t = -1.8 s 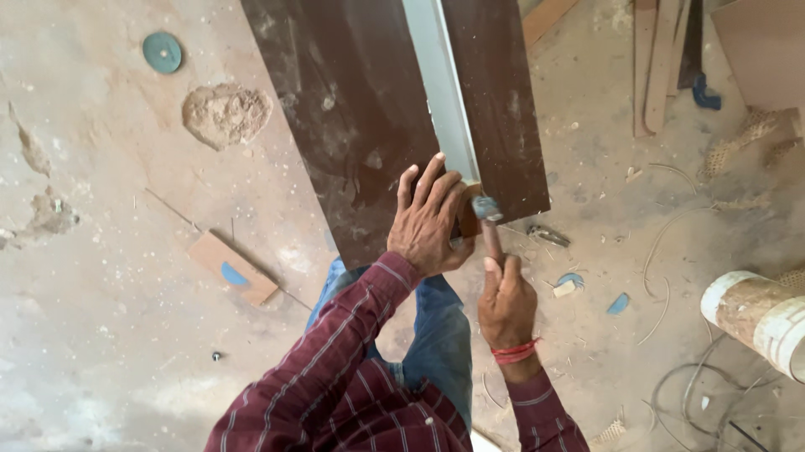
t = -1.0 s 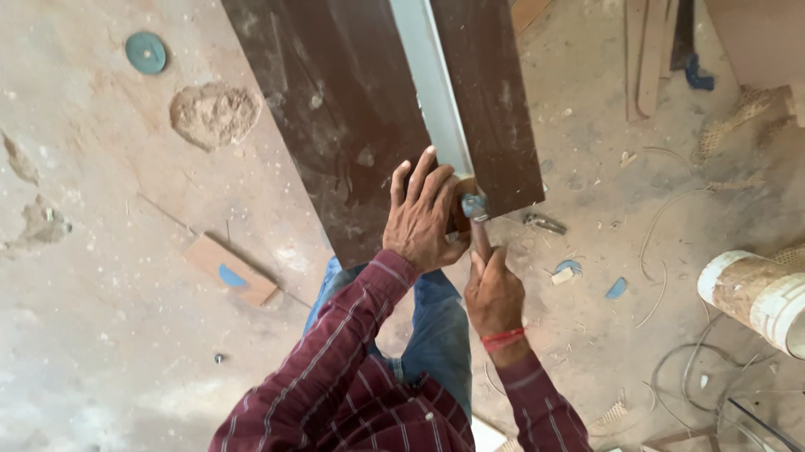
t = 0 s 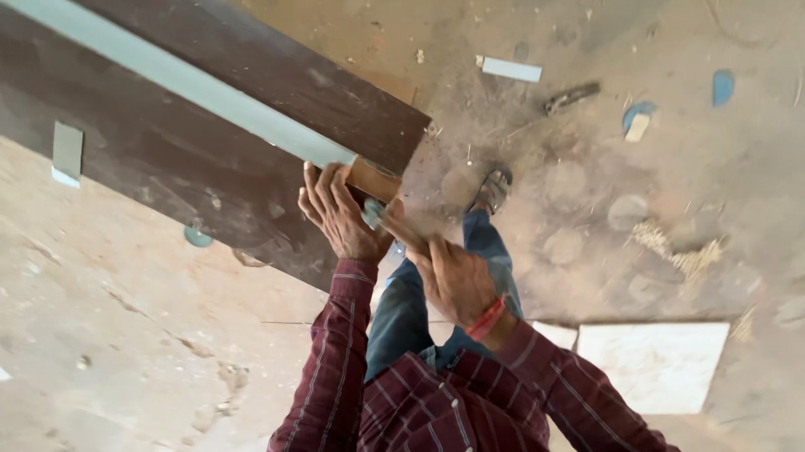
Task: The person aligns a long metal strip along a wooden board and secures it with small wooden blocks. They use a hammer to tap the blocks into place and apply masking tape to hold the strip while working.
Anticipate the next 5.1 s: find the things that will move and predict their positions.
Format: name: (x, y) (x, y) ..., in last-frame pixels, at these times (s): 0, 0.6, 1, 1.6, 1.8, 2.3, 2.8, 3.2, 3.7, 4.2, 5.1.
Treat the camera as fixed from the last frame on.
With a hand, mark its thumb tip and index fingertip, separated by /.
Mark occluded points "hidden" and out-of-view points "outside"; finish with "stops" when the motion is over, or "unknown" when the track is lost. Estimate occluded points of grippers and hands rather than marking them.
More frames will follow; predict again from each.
hammer with wooden handle: (411, 239) (482, 260) (438, 209) (425, 187) (427, 193) (438, 197) (479, 205) (471, 222) (453, 177) (319, 84) (336, 99)
left hand: (397, 196)/(346, 165) (367, 173)/(351, 154) (378, 168)/(372, 152) (377, 167)/(370, 151) (376, 165)/(370, 149) (377, 166)/(371, 152) (367, 179)/(349, 156) (369, 174)/(343, 145) (349, 178)/(328, 141) (264, 282)/(268, 288) (74, 220)/(65, 214)
right hand: (416, 256)/(431, 246) (481, 277)/(484, 276) (438, 232)/(446, 225) (421, 208)/(437, 213) (424, 208)/(440, 212) (428, 214)/(446, 219) (459, 225)/(466, 239) (456, 246)/(464, 253) (437, 202)/(447, 179) (307, 93)/(308, 62) (285, 277)/(286, 270)

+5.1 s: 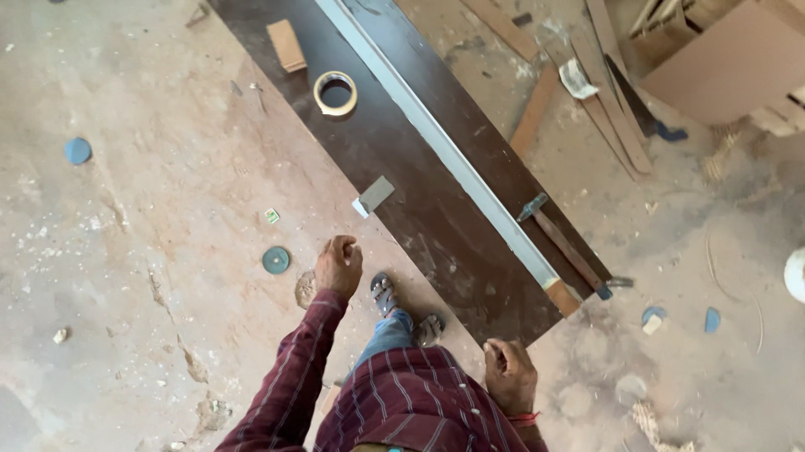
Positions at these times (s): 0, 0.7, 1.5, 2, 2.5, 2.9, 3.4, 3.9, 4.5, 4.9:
grey laminate piece with white edge: (374, 196) (378, 193) (376, 206) (428, 233) (412, 293) (388, 287) (395, 230) (401, 177) (392, 162) (403, 175)
left hand: (359, 244)/(354, 237) (378, 208)/(369, 183) (388, 198)/(387, 182) (420, 214)/(418, 211) (380, 292)/(393, 280) (354, 282)/(371, 280) (374, 210)/(375, 217) (380, 152)/(384, 162) (364, 127)/(390, 135) (375, 144)/(401, 148)
right hand: (490, 346)/(493, 342) (497, 331)/(500, 327) (386, 297)/(392, 296) (422, 243)/(430, 238) (417, 307)/(405, 289) (369, 290)/(373, 283) (371, 213)/(378, 210) (383, 157)/(390, 158) (371, 147)/(377, 152) (386, 164)/(386, 167)

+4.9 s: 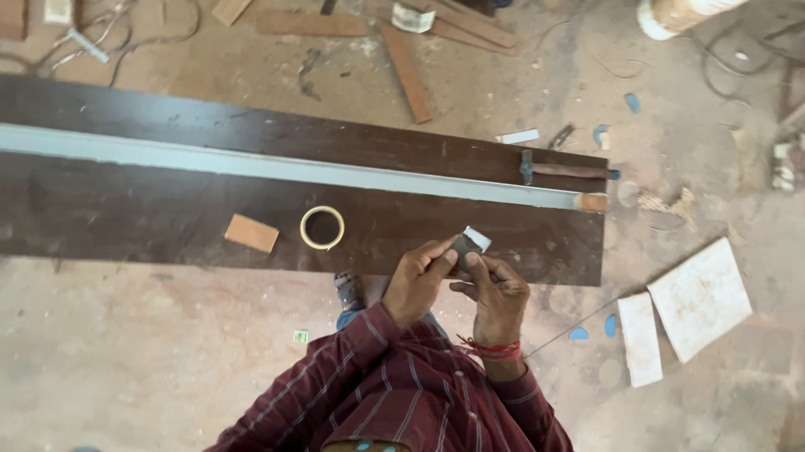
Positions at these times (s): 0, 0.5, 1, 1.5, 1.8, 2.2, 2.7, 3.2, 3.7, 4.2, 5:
grey laminate piece with white edge: (469, 246) (480, 222) (473, 212) (471, 217) (473, 229) (484, 252) (506, 265) (497, 242) (500, 257) (494, 251) (479, 242)
small wooden block: (252, 232) (252, 232) (252, 232) (252, 232) (253, 233) (350, 200) (439, 184) (422, 188) (427, 190) stops
left hand: (452, 254)/(464, 235) (465, 229)/(472, 214) (468, 224)/(475, 219) (328, 242)/(288, 244) (287, 238)/(224, 206) (377, 212)/(339, 176) (442, 198)/(437, 167) (423, 198)/(428, 169) (421, 197)/(434, 174) (428, 195)/(429, 173) (442, 185)/(422, 176)
right hand: (474, 259)/(467, 257) (484, 238)/(486, 231) (485, 225)/(488, 217) (479, 222)/(476, 218) (480, 235)/(478, 230) (491, 258)/(489, 255) (511, 271)/(509, 270) (503, 248)/(501, 245) (507, 261)/(504, 259) (501, 257)/(498, 253) (485, 246)/(483, 244)

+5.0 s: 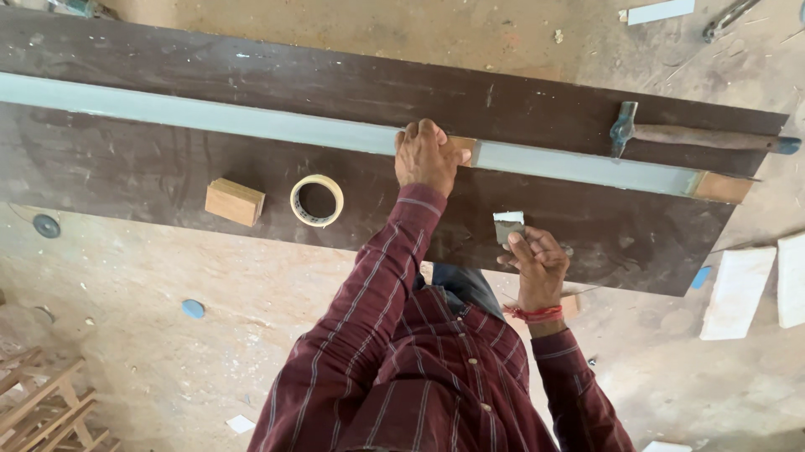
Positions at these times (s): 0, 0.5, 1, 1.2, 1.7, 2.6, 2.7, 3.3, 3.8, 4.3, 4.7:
grey laminate piece with white edge: (508, 227) (507, 217) (505, 216) (503, 219) (508, 208) (527, 224) (563, 230) (597, 219) (634, 220) (577, 143) (599, 126)
small wooden block: (455, 151) (454, 153) (456, 150) (515, 160) (588, 166) (562, 165) (562, 164) (566, 166) stops
left hand: (470, 148)/(442, 136) (464, 139)/(436, 129) (461, 147)/(429, 136) (517, 158)/(491, 152) (577, 184)/(604, 169) (550, 165)/(513, 147) (566, 171)/(513, 151) (595, 166)/(536, 148) (592, 173)/(538, 152) (596, 171)/(539, 151) (593, 183)/(538, 152)
right hand: (515, 236)/(515, 229) (510, 219)/(510, 212) (508, 216)/(507, 209) (507, 221)/(504, 214) (518, 212)/(520, 212) (533, 229)/(533, 219) (568, 236)/(569, 227) (605, 231)/(606, 225) (640, 229)/(641, 226) (601, 152)/(599, 138) (619, 132)/(621, 123)

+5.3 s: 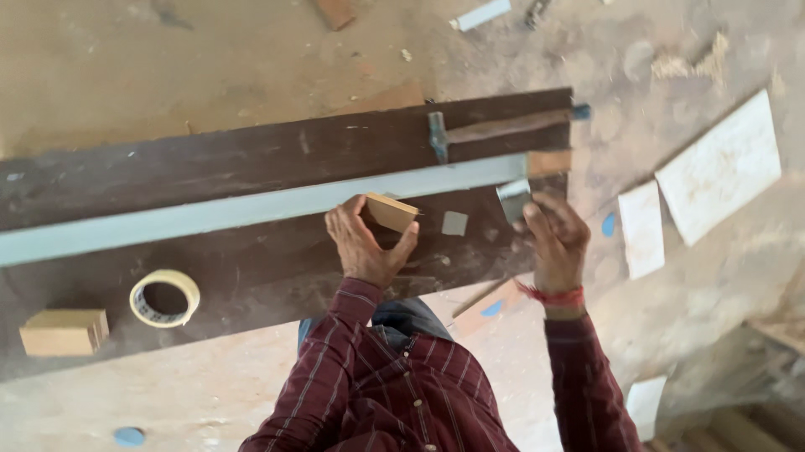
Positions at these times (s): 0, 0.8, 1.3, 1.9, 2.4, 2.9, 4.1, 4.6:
small plain grey laminate piece: (454, 223) (454, 223) (454, 223) (391, 176) (390, 176) (395, 174) (391, 177) (388, 177)
small wooden block: (390, 212) (390, 215) (396, 208) (396, 190) (394, 189) (396, 190) (404, 190) (403, 189)
left hand: (413, 226)/(359, 196) (414, 226)/(366, 198) (420, 217)/(366, 193) (427, 192)/(372, 183) (427, 191)/(373, 179) (426, 201)/(368, 177) (387, 190)/(376, 180) (388, 186)/(384, 190)
right hand: (529, 211)/(527, 199) (472, 252)/(488, 251) (455, 215)/(468, 212) (399, 172)/(398, 169) (400, 172)/(397, 169) (405, 172)/(403, 164) (410, 175)/(404, 167) (404, 173)/(397, 169)

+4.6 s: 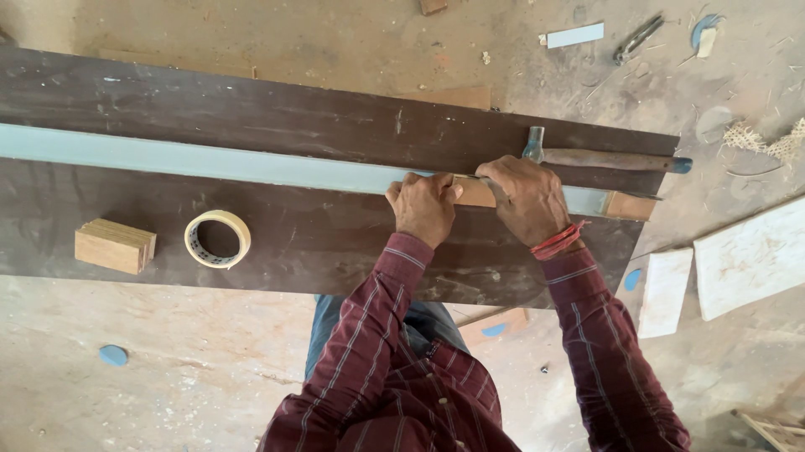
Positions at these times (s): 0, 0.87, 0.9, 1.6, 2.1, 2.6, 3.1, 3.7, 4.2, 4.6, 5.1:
left hand: (461, 185)/(454, 188) (462, 192)/(455, 185) (462, 191)/(455, 184) (460, 188)/(453, 183) (460, 184)/(454, 184) (462, 183)/(454, 182) (466, 184)/(452, 189) (467, 185)/(470, 170) stops
right hand: (489, 177)/(484, 171) (475, 176)/(468, 171) (474, 176)/(467, 171) (487, 185)/(479, 179) (490, 183)/(481, 179) (490, 177)/(485, 176) (492, 198)/(513, 196) (488, 191)/(494, 190) (487, 193)/(490, 192) (485, 192)/(488, 195) (483, 196)/(487, 200)

